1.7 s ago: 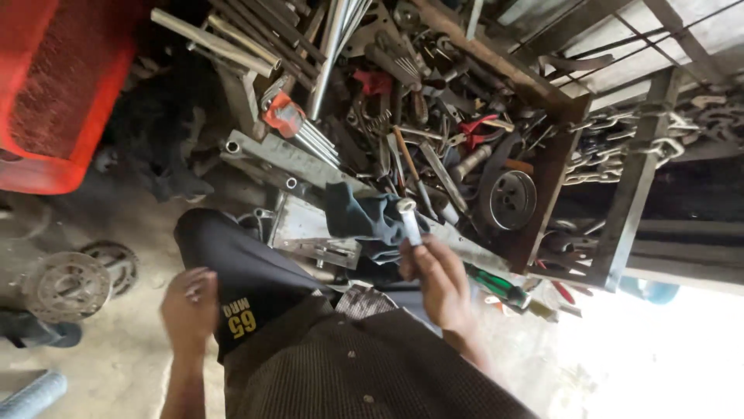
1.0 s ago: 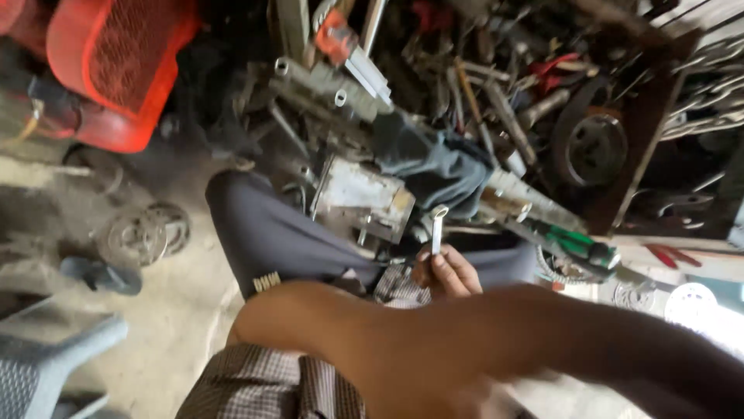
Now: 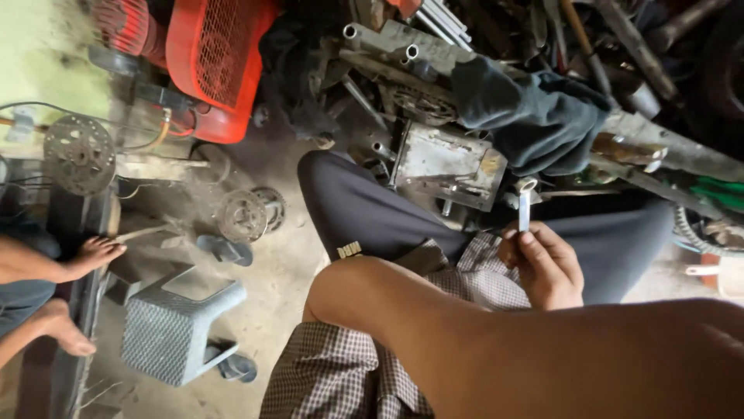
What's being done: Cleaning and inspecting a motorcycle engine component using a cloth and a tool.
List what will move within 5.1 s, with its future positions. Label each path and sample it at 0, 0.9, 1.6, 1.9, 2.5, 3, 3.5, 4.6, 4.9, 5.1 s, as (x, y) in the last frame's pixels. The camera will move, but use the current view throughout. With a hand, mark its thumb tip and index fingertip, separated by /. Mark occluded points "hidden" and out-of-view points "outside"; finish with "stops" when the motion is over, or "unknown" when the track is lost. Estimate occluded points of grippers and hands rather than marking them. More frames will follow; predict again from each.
small silver combination wrench: (524, 212) (503, 210) (501, 178) (485, 170) (364, 165) (406, 176) (425, 176) (461, 190) (457, 190) (458, 199)
dark blue-grey cloth rag: (532, 116) (532, 116) (528, 134) (549, 150) (568, 196) (457, 208) (460, 221) (471, 212) (468, 212) (474, 218)
left hand: outside (506, 222)/(503, 204) (492, 158)/(494, 150) (472, 157)/(477, 151) (348, 174)/(342, 167) (399, 175)/(406, 167) (427, 180)/(431, 173) (459, 194)/(457, 192) (459, 196)/(456, 193) (460, 203)/(456, 201)
right hand: (529, 237)/(511, 237) (508, 233)/(493, 231) (563, 185)/(563, 182) (626, 204)/(612, 190) (697, 214)/(629, 164) (484, 190)/(462, 190) (494, 198)/(465, 204) (471, 213)/(463, 204) (470, 218)/(463, 209) (468, 218)/(464, 213)

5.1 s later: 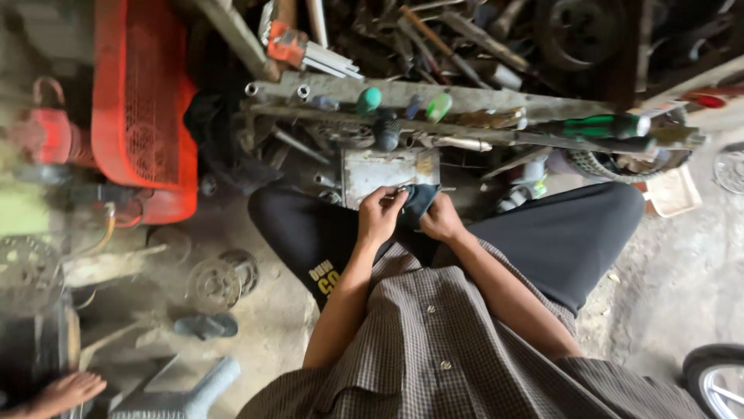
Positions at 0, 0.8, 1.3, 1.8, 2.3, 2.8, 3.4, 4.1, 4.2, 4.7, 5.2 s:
small silver combination wrench: (401, 191) (365, 205) (372, 196) (375, 200) (378, 196) (372, 197) (386, 201) (386, 199) (386, 202) (409, 190) (417, 219)
dark blue-grey cloth rag: (420, 204) (395, 211) (399, 212) (413, 212) (415, 214) (413, 222) (418, 225) (417, 224) (420, 227) (419, 218) (427, 211)
left hand: (403, 194)/(400, 194) (347, 198)/(349, 203) (367, 192)/(369, 191) (366, 193)/(368, 193) (375, 196)/(376, 195) (365, 192)/(366, 192) (381, 196)/(382, 191) (386, 197)/(388, 192) (385, 198)/(388, 194) (402, 207)/(395, 210) (409, 224)/(414, 232)
right hand: (414, 205)/(409, 202) (405, 217)/(407, 212) (401, 213)/(390, 207) (415, 214)/(406, 210) (418, 200)/(410, 196) (421, 202)/(408, 200) (418, 215)/(411, 214) (419, 217)/(413, 222) (419, 222)/(414, 225) (417, 216)/(412, 221) (428, 194)/(421, 200)

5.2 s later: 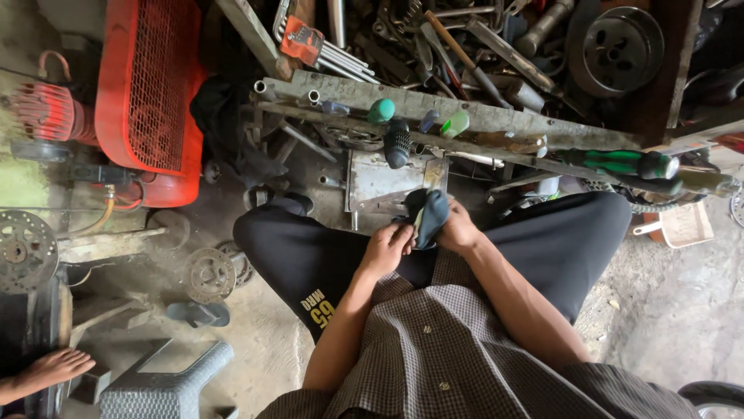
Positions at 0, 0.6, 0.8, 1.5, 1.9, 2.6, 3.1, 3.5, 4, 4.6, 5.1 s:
small silver combination wrench: (417, 223) (402, 211) (398, 203) (388, 207) (390, 206) (395, 203) (400, 201) (398, 202) (391, 197) (385, 201) (380, 200)
dark blue-grey cloth rag: (429, 216) (438, 208) (430, 208) (421, 226) (430, 215) (422, 217) (421, 221) (418, 222) (422, 222) (416, 222) (412, 220)
left hand: (409, 228)/(413, 236) (384, 216)/(388, 222) (372, 209)/(378, 212) (369, 199)/(371, 200) (365, 198)/(367, 200) (384, 196)/(386, 193) (395, 196)/(397, 189) (392, 197)/(394, 193) (397, 204)/(394, 191) (395, 207)/(392, 203) (390, 205)/(391, 198)
right hand: (431, 199)/(423, 205) (442, 192)/(434, 191) (437, 197)/(429, 193) (424, 219)/(417, 223) (427, 211)/(421, 215) (420, 212)/(413, 217) (423, 210)/(417, 215) (421, 212)/(416, 219) (426, 216)/(420, 216) (422, 223)/(413, 225) (415, 221)/(408, 218)

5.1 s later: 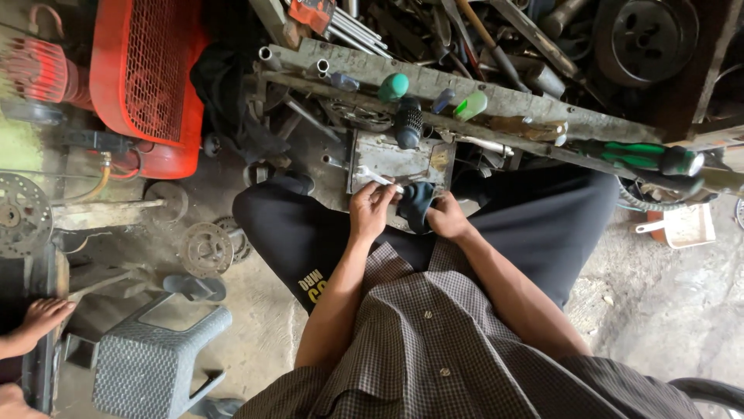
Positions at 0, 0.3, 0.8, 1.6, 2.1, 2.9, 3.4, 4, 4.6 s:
small silver combination wrench: (385, 183) (387, 183) (402, 181) (422, 187) (414, 210) (402, 194) (396, 200) (389, 205) (390, 198)
dark blue-grey cloth rag: (415, 205) (419, 211) (417, 216) (417, 212) (444, 191) (436, 196) (427, 205) (429, 208) (424, 201)
left hand: (394, 189)/(395, 182) (396, 190)/(399, 185) (403, 197)/(407, 187) (403, 217)/(407, 227) (403, 227)/(402, 231) (384, 198)/(389, 209) (383, 203)/(376, 204) (367, 205)/(363, 205) (364, 197)/(365, 193)
right hand: (418, 206)/(412, 203) (420, 204)/(412, 206) (418, 219)/(416, 223) (418, 207)/(412, 215) (448, 180)/(440, 181) (447, 180)/(442, 170) (434, 188)/(425, 187) (432, 204)/(425, 204) (440, 186)/(428, 185)

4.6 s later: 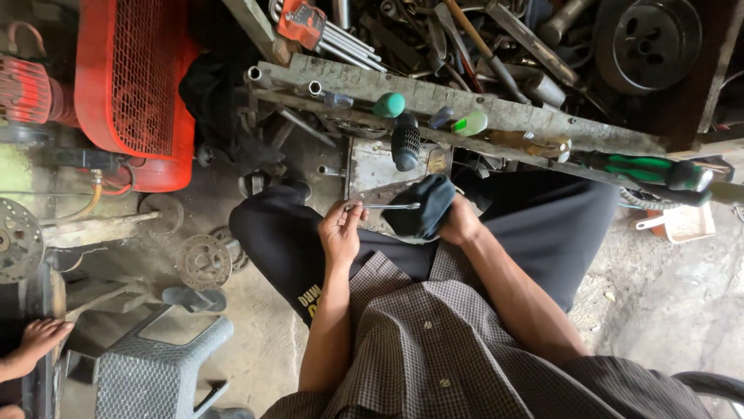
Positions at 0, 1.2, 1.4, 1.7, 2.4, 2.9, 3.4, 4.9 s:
left hand: (360, 206)/(361, 202) (389, 208)/(382, 201) (389, 211)/(383, 203) (387, 210)/(381, 202) (360, 196)/(360, 190) (368, 199)/(369, 192) (360, 197)/(361, 189) (357, 195)/(356, 188)
right hand: (436, 192)/(424, 191) (427, 225)/(420, 196) (429, 224)/(421, 200) (426, 227)/(416, 209) (425, 192)/(420, 192) (428, 195)/(423, 199) (424, 198)/(412, 198) (421, 198)/(417, 200)

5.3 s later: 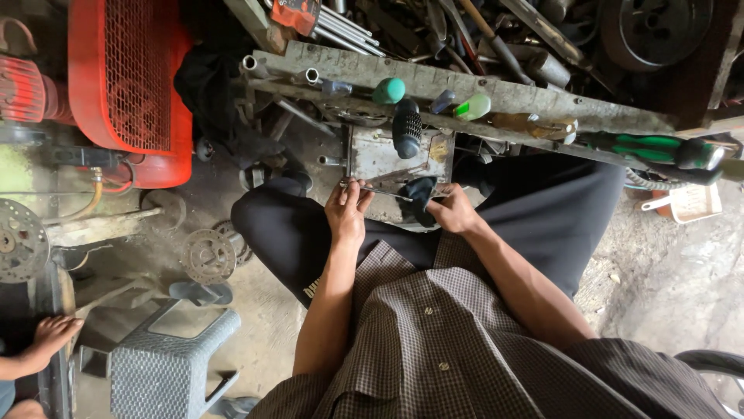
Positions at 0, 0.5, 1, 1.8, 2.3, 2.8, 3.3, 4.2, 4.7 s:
small silver combination wrench: (380, 192) (377, 191) (392, 192) (363, 188) (372, 193) (377, 190) (396, 185) (404, 174) (407, 174)
dark blue-grey cloth rag: (417, 200) (417, 202) (423, 197) (410, 195) (391, 215) (398, 216) (400, 204) (407, 193) (404, 187)
left hand: (354, 183)/(354, 179) (356, 187)/(351, 189) (371, 190)/(366, 186) (344, 187)/(339, 189) (363, 183)/(362, 178) (364, 178)/(365, 166) (395, 180)/(393, 163) (396, 203)/(394, 203) (398, 207)/(397, 214)
right hand: (421, 199)/(414, 199) (419, 199)/(414, 196) (430, 186)/(428, 184) (416, 180)/(416, 185) (397, 212)/(393, 212) (399, 225)/(393, 221) (397, 204)/(393, 204) (406, 187)/(402, 185) (406, 188)/(400, 191)

